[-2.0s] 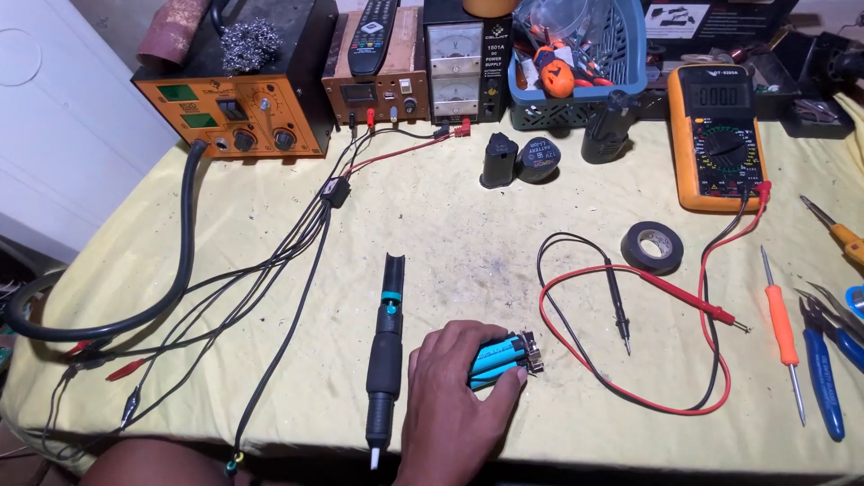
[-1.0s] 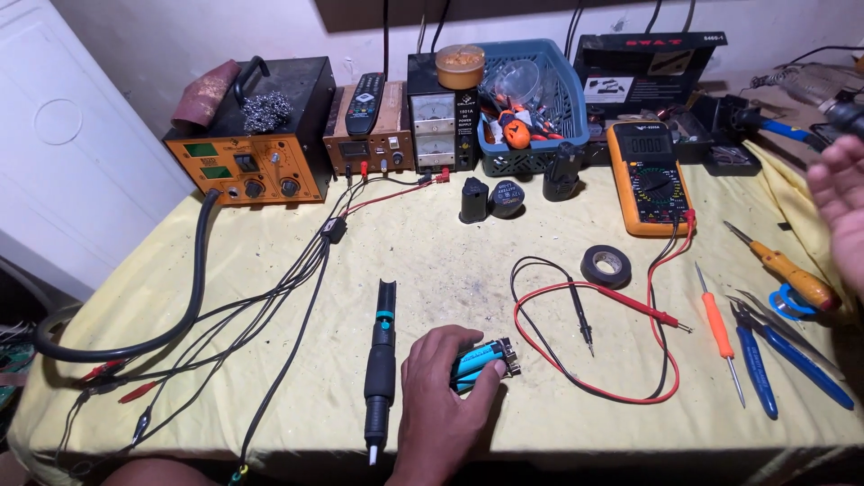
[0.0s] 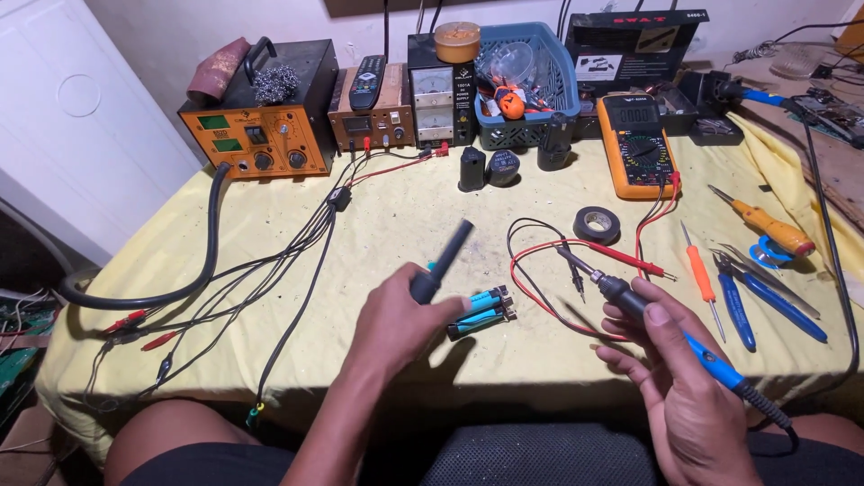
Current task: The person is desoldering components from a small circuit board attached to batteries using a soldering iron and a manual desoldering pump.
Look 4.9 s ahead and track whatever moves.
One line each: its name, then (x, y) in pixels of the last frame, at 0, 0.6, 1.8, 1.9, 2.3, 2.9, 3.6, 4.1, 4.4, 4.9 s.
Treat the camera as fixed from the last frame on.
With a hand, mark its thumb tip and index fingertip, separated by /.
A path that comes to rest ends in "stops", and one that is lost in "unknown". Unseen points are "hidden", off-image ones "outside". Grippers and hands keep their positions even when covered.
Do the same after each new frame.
teal battery pack with circuit board: (481, 312) (475, 296) (480, 304) (475, 298) (480, 302) (485, 304) (479, 298) (487, 302) (492, 309) (504, 300)
black and teal desoldering pump: (424, 286) (427, 288) (432, 296) (427, 289) (434, 291) (462, 272) (447, 269) (462, 273) (469, 281) (477, 288)
blue soldering iron: (675, 335) (632, 344) (658, 311) (653, 316) (639, 336) (676, 333) (691, 332) (698, 329) (705, 331) (727, 327)
left hand: (467, 302)/(431, 301) (459, 290)/(437, 311) (464, 311)/(442, 315) (459, 297)/(431, 312) (467, 309)/(446, 308) (485, 322)/(456, 296) (478, 309)/(450, 285) (482, 321)/(454, 297) (486, 330)/(465, 304) (488, 326)/(486, 311)
right hand: (653, 308)/(631, 285) (607, 325)/(593, 294) (621, 296)/(621, 260) (618, 302)/(617, 266) (604, 324)/(600, 286) (642, 316)/(638, 283) (660, 316)/(656, 286) (671, 314)/(667, 282) (676, 313)/(671, 282) (698, 309)/(694, 281)

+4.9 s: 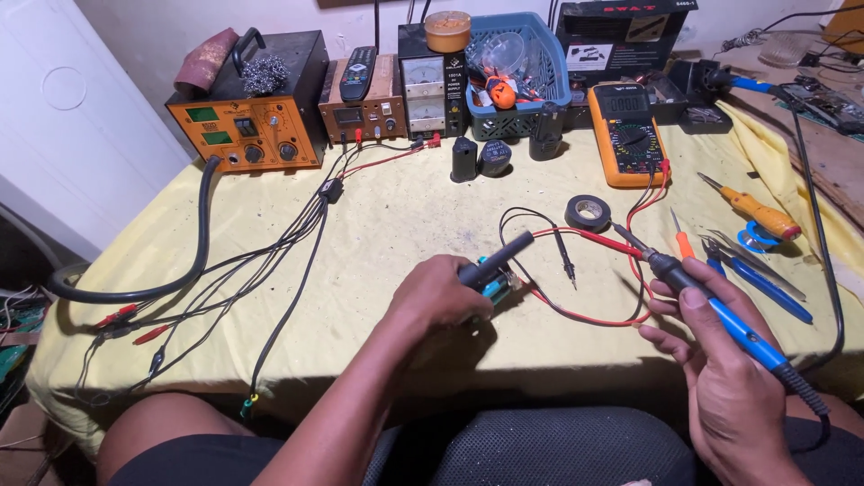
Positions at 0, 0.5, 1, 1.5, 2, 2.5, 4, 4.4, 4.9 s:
teal battery pack with circuit board: (497, 288) (474, 250) (469, 273) (472, 280) (484, 256) (469, 258) stops
black and teal desoldering pump: (470, 277) (449, 252) (430, 250) (467, 247) (458, 237) (435, 245) (333, 220) (417, 230) (444, 234)
blue soldering iron: (714, 308) (691, 318) (675, 320) (685, 320) (681, 320) (665, 322) (514, 353) (599, 325) (628, 323)
left hand: (480, 314)/(478, 299) (483, 282)/(463, 247) (457, 279)/(453, 260) (469, 287)/(459, 267) (486, 263)/(476, 247) (467, 272)/(457, 255) (323, 192)/(324, 210) (438, 258)/(459, 215) (464, 271)/(480, 218)
right hand: (686, 291)/(683, 264) (662, 302)/(659, 271) (649, 306)/(642, 276) (657, 304)/(651, 274) (652, 306)/(648, 275) (637, 310)/(630, 280) (482, 354)/(471, 311) (561, 308)/(565, 274) (592, 302)/(599, 271)

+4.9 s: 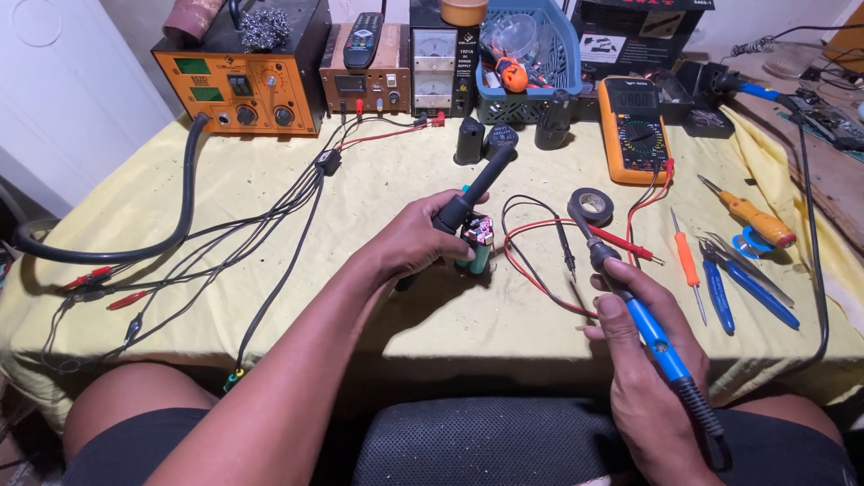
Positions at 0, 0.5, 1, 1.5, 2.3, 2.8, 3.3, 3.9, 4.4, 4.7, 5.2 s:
teal battery pack with circuit board: (477, 243) (481, 238) (492, 235) (503, 238) stops
black and teal desoldering pump: (451, 216) (460, 224) (464, 233) (401, 116) (447, 129) (481, 125) (492, 129) (495, 120) (470, 106) (434, 117) (429, 125)
blue soldering iron: (640, 317) (644, 317) (627, 324) (634, 324) (635, 325) (626, 328) (588, 327) (585, 326) (578, 328) (573, 327) (565, 332)
left hand: (470, 255)/(489, 203) (484, 264)/(467, 221) (493, 256)/(459, 233) (423, 94)/(415, 97) (479, 118)/(458, 116) (514, 122)/(490, 88) (532, 123)/(513, 122) (530, 103)/(521, 104) (498, 82)/(491, 88) (451, 92)/(447, 105) (443, 99)/(442, 116)
right hand: (606, 294)/(613, 264) (612, 297)/(614, 266) (597, 309)/(594, 271) (606, 308)/(601, 273) (609, 310)/(601, 278) (597, 311)/(586, 279) (567, 311)/(556, 278) (564, 313)/(553, 277) (555, 314)/(544, 279) (550, 315)/(543, 279) (542, 320)/(538, 282)

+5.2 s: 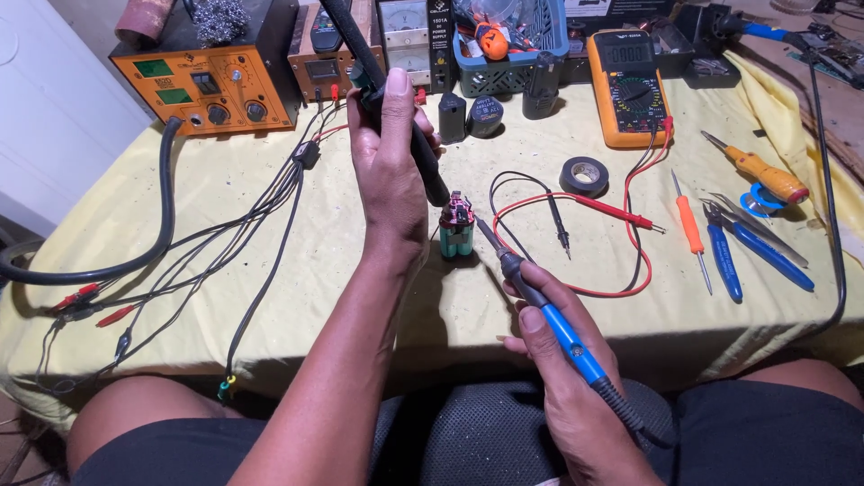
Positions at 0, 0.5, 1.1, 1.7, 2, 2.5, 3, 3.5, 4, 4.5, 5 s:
blue soldering iron: (552, 317) (543, 324) (534, 327) (539, 324) (541, 322) (537, 322) (531, 324) (528, 327) (522, 330) stops
right hand: (526, 308)/(523, 266) (515, 320)/(515, 271) (508, 326)/(510, 271) (519, 324)/(519, 266) (526, 324)/(522, 265) (527, 326)/(522, 265) (520, 329)/(519, 267) (515, 337)/(514, 270) (500, 341)/(505, 275) (501, 346)/(500, 284) (502, 351)/(494, 289)

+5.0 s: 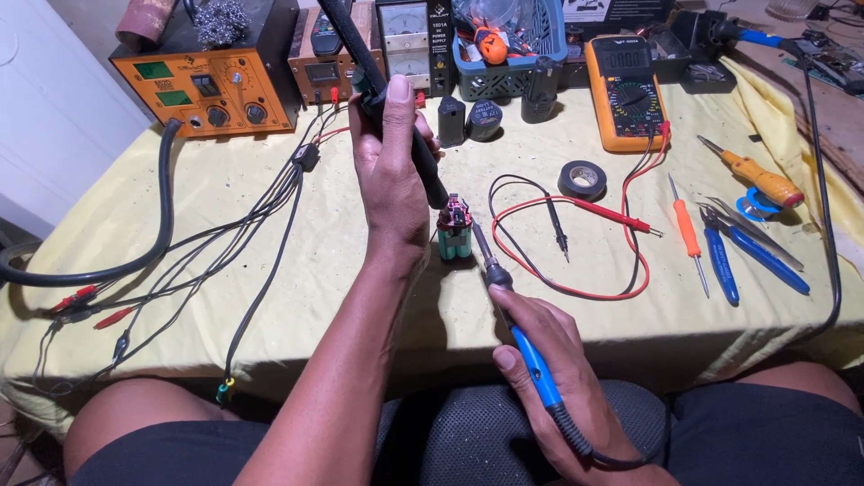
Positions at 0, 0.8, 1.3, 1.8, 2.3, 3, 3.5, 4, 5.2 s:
black and teal desoldering pump: (389, 113) (388, 111) (385, 110) (385, 109) (387, 111) (385, 109) (398, 110) (395, 114) (418, 112)
left hand: (397, 84)/(404, 106) (396, 81)/(401, 105) (392, 83)/(403, 116) (394, 78)/(405, 109) (396, 81)/(409, 110) (394, 80)/(407, 114) (397, 76)/(418, 105) (395, 82)/(420, 110) (433, 94)/(435, 79)

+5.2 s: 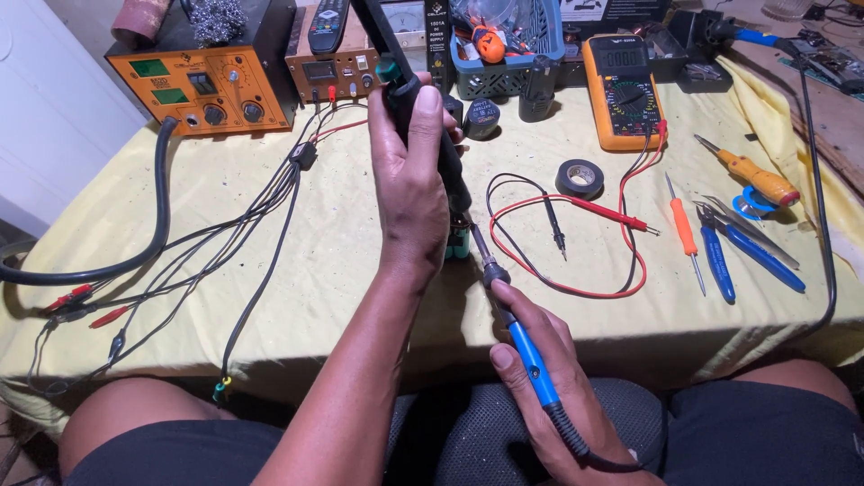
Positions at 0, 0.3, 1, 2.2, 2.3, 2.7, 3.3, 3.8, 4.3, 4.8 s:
black and teal desoldering pump: (412, 113) (391, 100) (417, 121) (422, 140) (423, 140) (298, 87) (386, 221) (419, 231) (416, 227) (407, 242)
blue soldering iron: (520, 335) (519, 333) (520, 335) (518, 333) (517, 333) (595, 310) (613, 300) (630, 294) (642, 291) (713, 270)
left hand: (427, 95)/(430, 80) (399, 56)/(373, 58) (407, 92)/(420, 82) (433, 129)/(427, 119) (432, 127)/(429, 120) (348, 48)/(273, 33) (427, 228)/(405, 213) (469, 246)/(438, 235) (465, 226)/(457, 224) (442, 205)/(462, 219)
right hand: (498, 347)/(498, 283) (498, 348)/(498, 285) (497, 349)/(497, 285) (497, 346)/(496, 282) (498, 345)/(496, 282) (567, 311)/(584, 246) (585, 304)/(602, 245) (602, 291)/(620, 236) (614, 288)/(632, 232) (696, 242)/(667, 221)

